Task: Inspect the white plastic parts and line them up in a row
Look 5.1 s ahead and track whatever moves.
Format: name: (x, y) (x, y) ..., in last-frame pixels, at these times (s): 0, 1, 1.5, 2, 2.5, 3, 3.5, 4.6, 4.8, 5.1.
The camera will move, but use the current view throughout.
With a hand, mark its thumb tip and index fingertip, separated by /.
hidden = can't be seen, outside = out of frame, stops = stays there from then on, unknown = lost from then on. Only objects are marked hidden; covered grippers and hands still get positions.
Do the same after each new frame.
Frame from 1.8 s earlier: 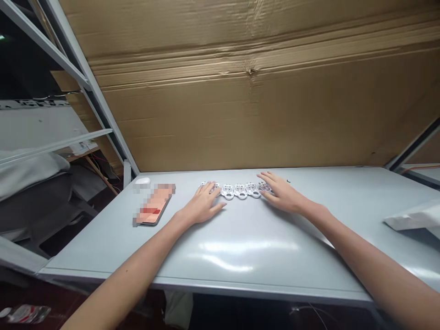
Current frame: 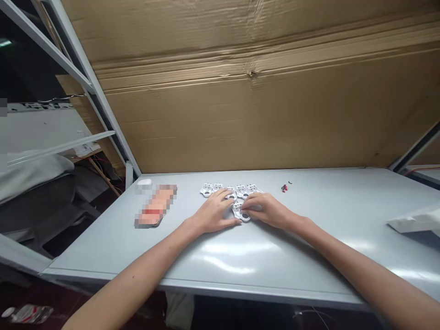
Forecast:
white plastic part with ring: (241, 212) (239, 213) (239, 213) (240, 213) (239, 214) (239, 213) (238, 213) (263, 193) (267, 190) (265, 188)
left hand: (240, 223)/(239, 206) (242, 223)/(238, 209) (240, 222)/(237, 209) (241, 222)/(238, 209) (241, 222)/(238, 209) (239, 222)/(237, 207) (221, 201)/(218, 186) (229, 211)/(230, 195) (235, 217)/(232, 198) (234, 213)/(231, 195)
right hand: (242, 213)/(240, 219) (249, 194)/(245, 199) (253, 180)/(251, 184) (257, 186)/(253, 184) (265, 183)/(262, 176) (284, 188)/(273, 178) (243, 220)/(230, 206) (257, 204)/(249, 191) (246, 216)/(241, 196) (242, 215)/(240, 194)

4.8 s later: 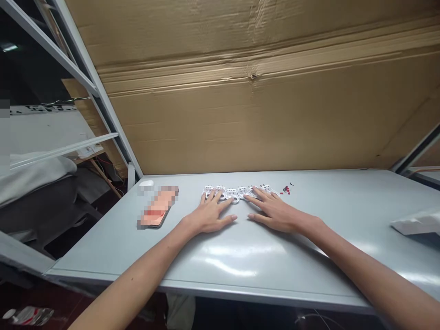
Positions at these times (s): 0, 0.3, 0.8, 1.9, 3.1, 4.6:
left hand: (237, 218)/(234, 199) (236, 214)/(233, 197) (235, 211)/(232, 196) (238, 219)/(239, 215) (237, 217)/(238, 217) (209, 194)/(211, 183)
right hand: (248, 218)/(243, 197) (244, 216)/(242, 196) (242, 209)/(241, 193) (245, 222)/(238, 206) (246, 224)/(239, 208) (288, 192)/(285, 197)

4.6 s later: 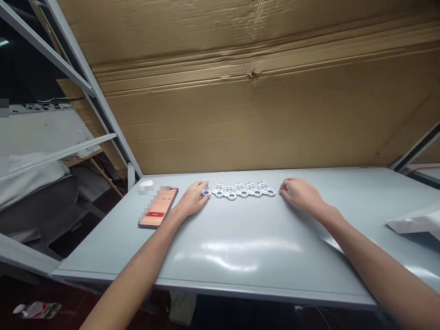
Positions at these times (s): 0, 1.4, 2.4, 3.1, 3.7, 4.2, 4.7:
white plastic part with ring: (206, 191) (237, 211) (240, 212) (235, 212) (206, 192) stops
left hand: (209, 194)/(210, 183) (240, 222)/(237, 204) (238, 218)/(239, 206) (241, 225)/(241, 207) (209, 197)/(209, 187) (188, 185)/(181, 178) (165, 187)/(163, 189)
right hand: (287, 192)/(284, 196) (251, 195)/(247, 194) (245, 208)/(237, 211) (248, 217)/(236, 220) stops

